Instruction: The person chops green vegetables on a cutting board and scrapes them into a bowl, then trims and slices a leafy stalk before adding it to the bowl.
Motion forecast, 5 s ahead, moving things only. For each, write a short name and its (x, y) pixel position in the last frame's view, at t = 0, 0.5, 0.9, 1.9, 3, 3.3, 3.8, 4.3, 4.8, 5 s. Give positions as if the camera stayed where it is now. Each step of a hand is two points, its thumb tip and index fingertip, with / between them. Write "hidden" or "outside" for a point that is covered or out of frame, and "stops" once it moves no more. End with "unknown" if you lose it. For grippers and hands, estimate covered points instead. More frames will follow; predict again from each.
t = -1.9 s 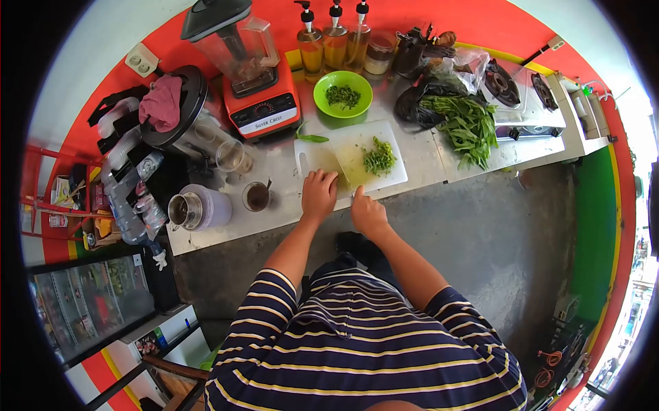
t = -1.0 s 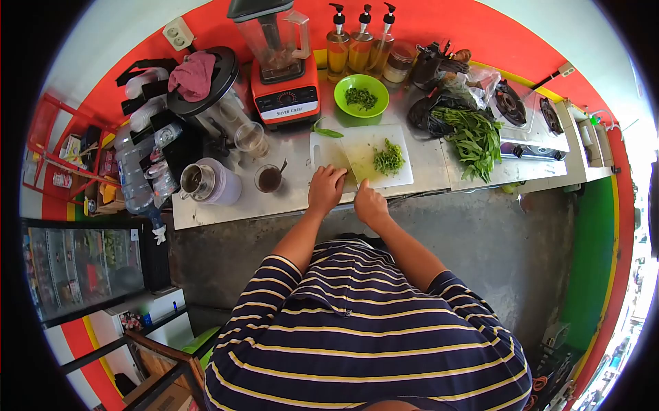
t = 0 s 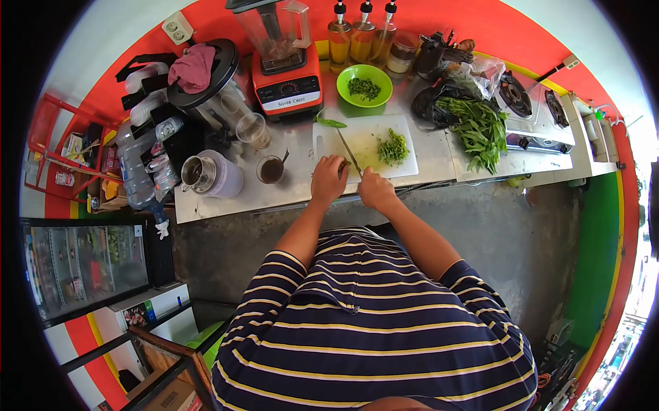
kitchen knife: (353, 158) (351, 159) (350, 159) (389, 152) (362, 159) (362, 164) (360, 163) stops
left hand: (346, 165)/(344, 160) (347, 164)/(344, 159) (347, 163)/(345, 159) (351, 160)/(348, 159) (359, 166)/(359, 162) (358, 165)/(357, 161) (355, 168)/(356, 162) (354, 168)/(352, 163) stops
right hand: (363, 181)/(369, 175) (361, 185)/(368, 180) (363, 182)/(368, 179) (385, 175)/(395, 175) (365, 182)/(372, 182) (362, 187)/(371, 186) (361, 188)/(372, 186) (360, 182)/(370, 181) (364, 182)/(372, 178) (364, 187)/(372, 184)

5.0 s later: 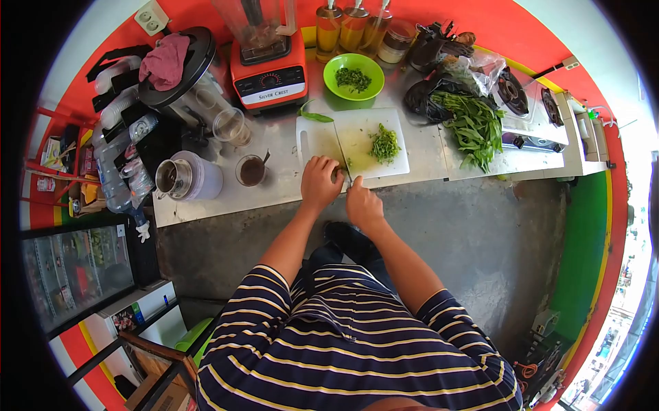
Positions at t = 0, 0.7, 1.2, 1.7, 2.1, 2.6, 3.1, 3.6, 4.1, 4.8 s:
kitchen knife: (345, 160) (342, 159) (341, 156) (340, 162) (341, 162) (339, 164) (358, 153) (354, 165) (350, 177) (384, 160)
left hand: (338, 168)/(337, 163) (339, 169)/(338, 165) (335, 168)/(333, 164) (335, 167)/(334, 163) (335, 167)/(334, 163) (335, 166)/(333, 161) (327, 161)/(327, 158) (308, 152)/(308, 151) (303, 157)/(304, 158) (316, 128)/(320, 111)
right hand: (351, 188)/(360, 184) (347, 185)/(358, 180) (347, 182)/(355, 177) (351, 191)/(357, 186) (352, 192)/(359, 187) (351, 194)/(357, 189) (371, 177)/(378, 174) (374, 183)/(379, 177) (374, 193)/(376, 185) (393, 184)/(398, 181)

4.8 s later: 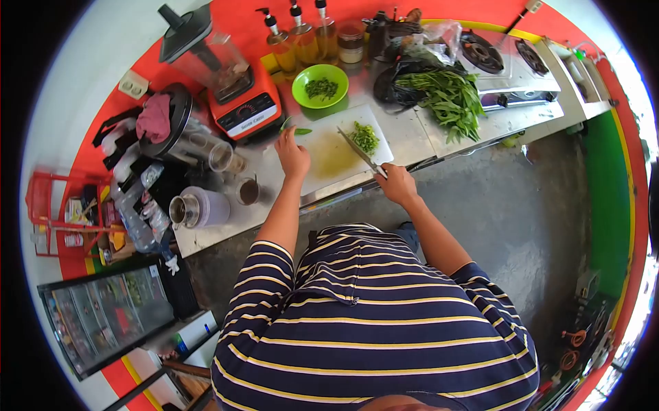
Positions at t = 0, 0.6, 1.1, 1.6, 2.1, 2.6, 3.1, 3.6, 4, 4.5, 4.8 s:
kitchen knife: (362, 154) (363, 161) (347, 149) (356, 136) (379, 136) (364, 143) (365, 148) (354, 151) (351, 154) (340, 144) (346, 153)
whole green chili pepper: (301, 132) (327, 155) (334, 163) (348, 168) (360, 172) (347, 168) (304, 168) (320, 144) (312, 150) (325, 161) (326, 165)
left hand: (296, 142)/(295, 125) (323, 156)/(321, 152) (334, 161)/(331, 157) (353, 167)/(351, 164) (349, 182)/(347, 175) (311, 170)/(313, 168) (314, 156)/(313, 153) (340, 162)/(336, 151) (327, 170)/(329, 160) stops
right hand: (376, 174)/(382, 171) (378, 182)/(381, 177) (359, 176)/(364, 174) (362, 165)/(364, 162) (376, 164)/(379, 167) (367, 169)/(370, 171) (374, 175)/(375, 176) (366, 175)/(370, 175) (370, 179)/(373, 170) (357, 170)/(361, 160) (366, 179)/(368, 166)

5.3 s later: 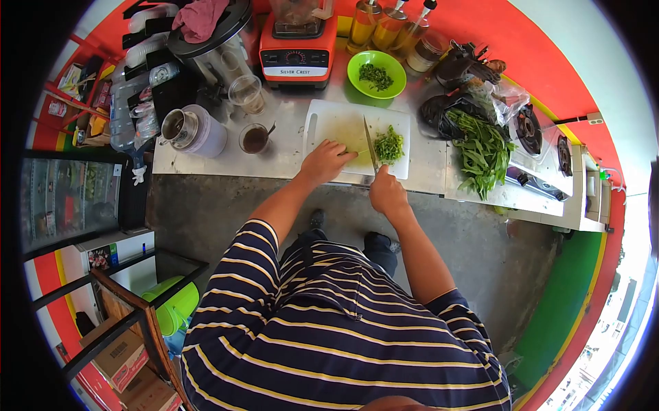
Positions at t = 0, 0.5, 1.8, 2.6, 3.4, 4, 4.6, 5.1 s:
kitchen knife: (372, 149) (370, 149) (365, 149) (364, 150) (363, 148) (357, 149) stops
right hand: (378, 183)/(385, 173) (377, 183)/(382, 172) (371, 180)/(376, 173) (375, 184)/(379, 173) (368, 182)/(375, 174) (366, 184)/(371, 176) (366, 180)/(372, 172) (360, 186)/(367, 178)

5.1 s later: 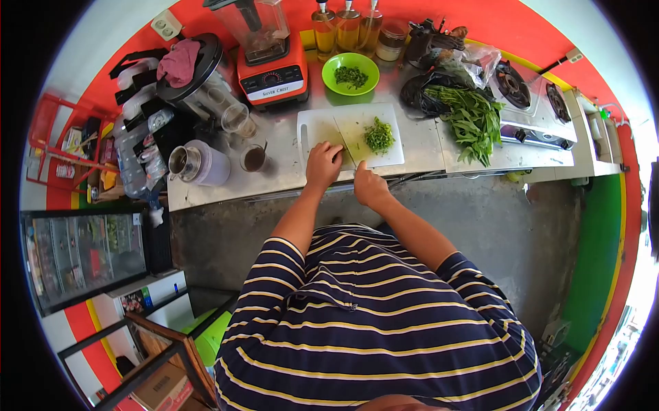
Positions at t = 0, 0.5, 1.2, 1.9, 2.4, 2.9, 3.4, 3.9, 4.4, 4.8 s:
kitchen knife: (347, 149) (365, 143) (349, 143) (343, 139) (345, 150) (343, 147) (341, 144) (341, 148) stops
right hand: (360, 180)/(365, 170) (379, 171)/(382, 164) (360, 170)/(366, 159) (357, 171)/(360, 161) (356, 180)/(362, 170) (358, 179)/(361, 172) (355, 174)/(358, 165) (354, 178)/(358, 171) stops

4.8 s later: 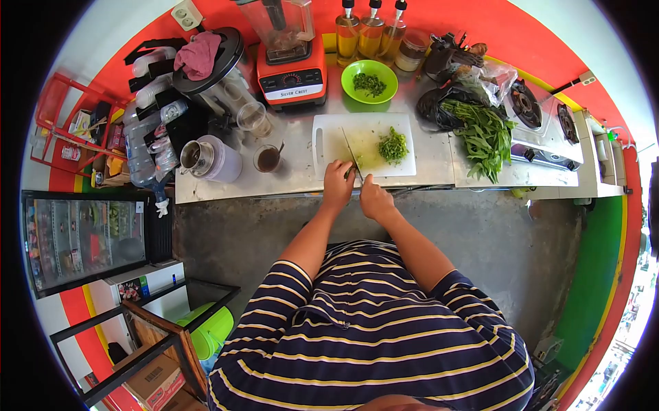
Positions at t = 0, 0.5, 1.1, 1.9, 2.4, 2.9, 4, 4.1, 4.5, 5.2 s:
kitchen knife: (354, 159) (352, 155) (363, 153) (383, 148) (369, 149) (359, 149) (354, 147) stops
whole green chili pepper: (350, 171) (349, 172) (347, 171) (353, 160) stops
left hand: (353, 168)/(352, 162) (353, 168)/(352, 162) (352, 170)/(348, 166) (358, 156)/(355, 153) (360, 155)/(358, 152) (355, 159)/(357, 153) (353, 159)/(355, 153) (352, 158)/(355, 153) stops
right hand: (366, 191)/(371, 183) (366, 186)/(371, 178) (374, 182)/(380, 175) (394, 173)/(400, 166) (381, 171)/(388, 166) (373, 173)/(379, 169) (368, 179)/(373, 160) stops

